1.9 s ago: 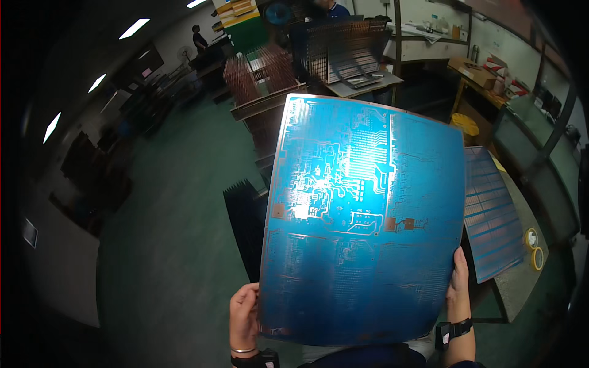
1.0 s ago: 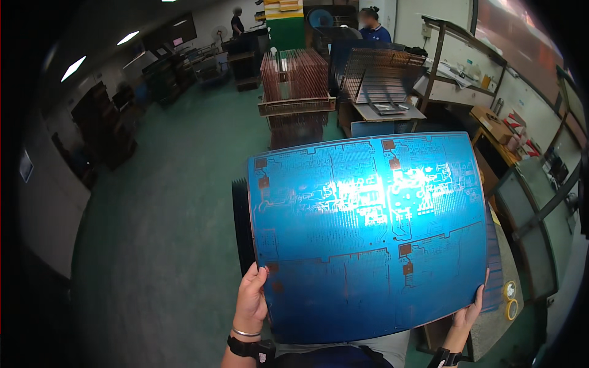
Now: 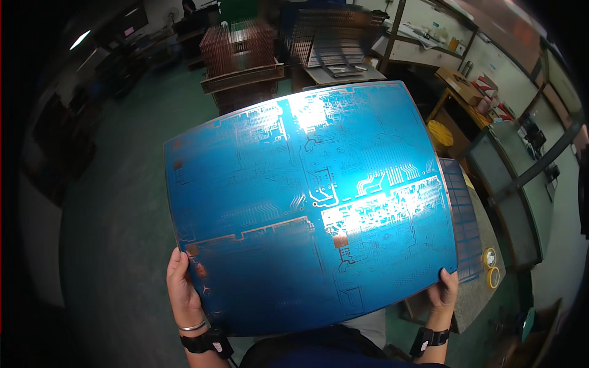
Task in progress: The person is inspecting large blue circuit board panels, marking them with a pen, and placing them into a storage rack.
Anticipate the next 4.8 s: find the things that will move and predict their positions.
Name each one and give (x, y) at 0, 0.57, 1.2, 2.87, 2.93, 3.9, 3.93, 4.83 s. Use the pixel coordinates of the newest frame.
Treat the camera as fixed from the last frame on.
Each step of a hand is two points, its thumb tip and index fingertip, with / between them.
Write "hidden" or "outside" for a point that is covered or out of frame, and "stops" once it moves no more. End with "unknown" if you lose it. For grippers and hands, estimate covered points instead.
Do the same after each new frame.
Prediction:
left hand: (184, 250)/(189, 246) (176, 253)/(182, 248) (170, 258)/(173, 249) (168, 257)/(173, 252) (168, 257)/(173, 252) (166, 251)/(178, 261) stops
right hand: (444, 270)/(444, 248) (435, 283)/(437, 255) (427, 289)/(429, 261) (418, 292)/(421, 260) (418, 292)/(422, 260) (432, 273)/(426, 264) (431, 274)/(425, 265) (422, 277)/(418, 269)

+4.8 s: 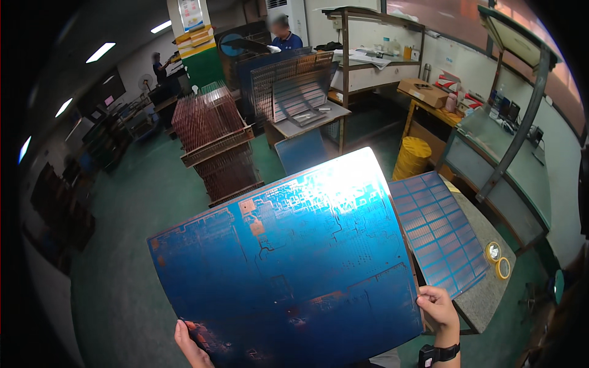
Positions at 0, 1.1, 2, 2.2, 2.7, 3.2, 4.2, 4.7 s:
large blue circuit board panel: (293, 271) (291, 266) (285, 264) stops

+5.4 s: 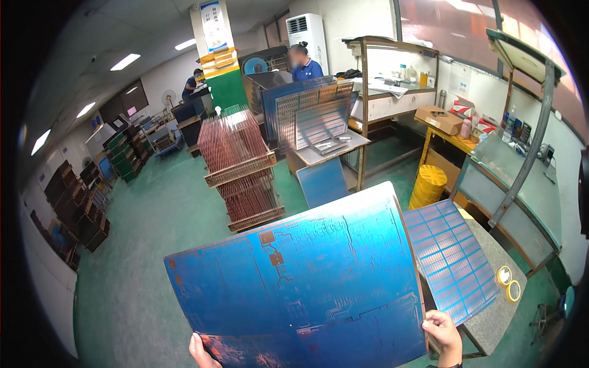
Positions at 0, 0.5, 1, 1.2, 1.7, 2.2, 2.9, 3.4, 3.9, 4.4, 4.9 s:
large blue circuit board panel: (306, 287) (307, 285) (308, 285) (308, 285) (308, 286) (306, 288) (299, 295) (299, 296) (299, 296) (310, 300) (370, 240)
left hand: (194, 334)/(201, 335) (197, 334)/(209, 340) (197, 334)/(209, 340) (197, 334)/(209, 340) (197, 334)/(208, 342) (197, 334)/(203, 335) (200, 333)/(209, 339) (201, 333)/(211, 339) (203, 333)/(212, 338) (215, 321)/(223, 325) (238, 327)/(243, 326)
right hand: (422, 323)/(420, 323) (422, 324)/(420, 322) (423, 324)/(419, 323) (423, 324)/(419, 322) (423, 323)/(420, 321) (424, 318)/(421, 316) (422, 314)/(418, 311) (421, 312)/(419, 311) (422, 312)/(420, 311) (430, 312)/(425, 307) (433, 288)/(436, 290)

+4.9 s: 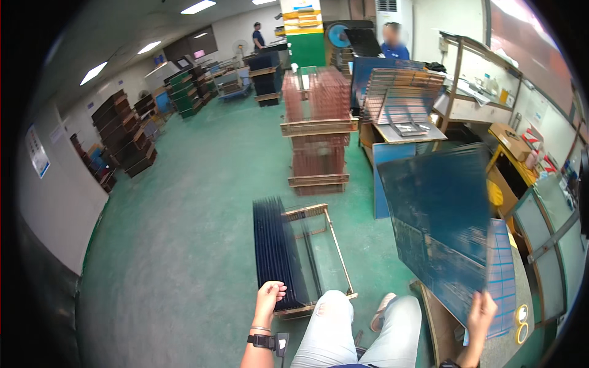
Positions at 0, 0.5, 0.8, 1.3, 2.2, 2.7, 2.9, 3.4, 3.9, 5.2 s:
large blue circuit board panel: (442, 230) (419, 271) (428, 272) (431, 267) (430, 269) (430, 269) (430, 269) (430, 269) hidden hidden
large blue circuit board panel: hidden hidden hidden hidden hidden (279, 244) (243, 238) (318, 240) (383, 248) (383, 212)
left hand: (276, 284)/(281, 284) (279, 292)/(285, 294) (273, 287)/(278, 290) (283, 278)/(280, 272) (297, 282)/(293, 279) (272, 272)/(268, 276) (210, 280)/(211, 286) (223, 298)/(235, 294) (270, 293)/(280, 292) (327, 309)/(328, 286)
right hand: (475, 296)/(476, 298) (431, 294)/(433, 295) (446, 286)/(450, 286) (454, 295)/(458, 282) (402, 318)/(400, 310) (409, 319)/(408, 310) (424, 342)/(424, 337) (445, 280)/(432, 273) (464, 296)/(455, 285) (451, 298)/(445, 278)

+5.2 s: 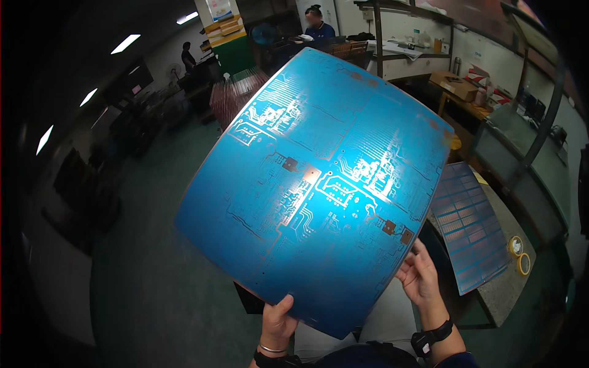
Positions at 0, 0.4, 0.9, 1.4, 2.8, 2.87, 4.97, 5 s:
large blue circuit board panel: (318, 189) (340, 222) (346, 205) (337, 223) (327, 229) (329, 228) (347, 210) (349, 212)
left hand: (292, 296)/(289, 273) (264, 288)/(268, 273) (252, 284)/(267, 281) (226, 288)/(239, 286) (219, 291)/(234, 291) (221, 292)/(235, 296) (288, 289)/(291, 274) (291, 288)/(294, 273)
right hand: (420, 255)/(409, 236) (447, 249)/(438, 236) (438, 257)/(429, 244) (476, 252)/(463, 241) (447, 266)/(445, 273) (447, 266)/(444, 274) (466, 237)/(456, 238) (465, 237)/(455, 239)

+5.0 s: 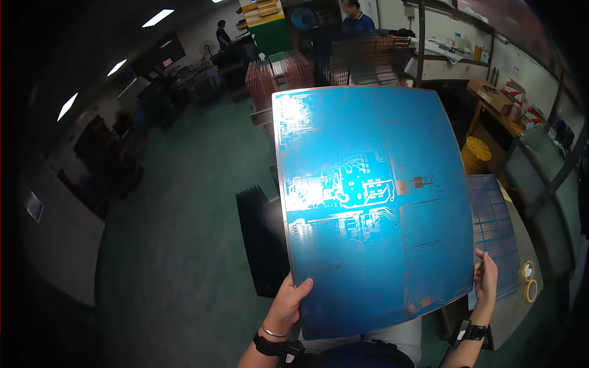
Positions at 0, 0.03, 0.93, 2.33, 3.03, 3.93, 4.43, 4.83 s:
large blue circuit board panel: (377, 207) (380, 209) (389, 229) (382, 218) (387, 223) (392, 217) (386, 217) (387, 217)
left hand: (309, 280)/(313, 265) (311, 280)/(316, 264) (298, 269)/(320, 267) (263, 271)/(287, 269) (252, 267)/(279, 266) (283, 268)/(288, 276) (287, 266)/(288, 264) (260, 250)/(258, 238)
right hand: (485, 253)/(475, 252) (484, 252)/(474, 252) (470, 257)/(461, 260) (467, 267)/(460, 269) (465, 264)/(456, 267) (476, 261)/(466, 256) (468, 268)/(457, 264) (471, 256)/(460, 249)

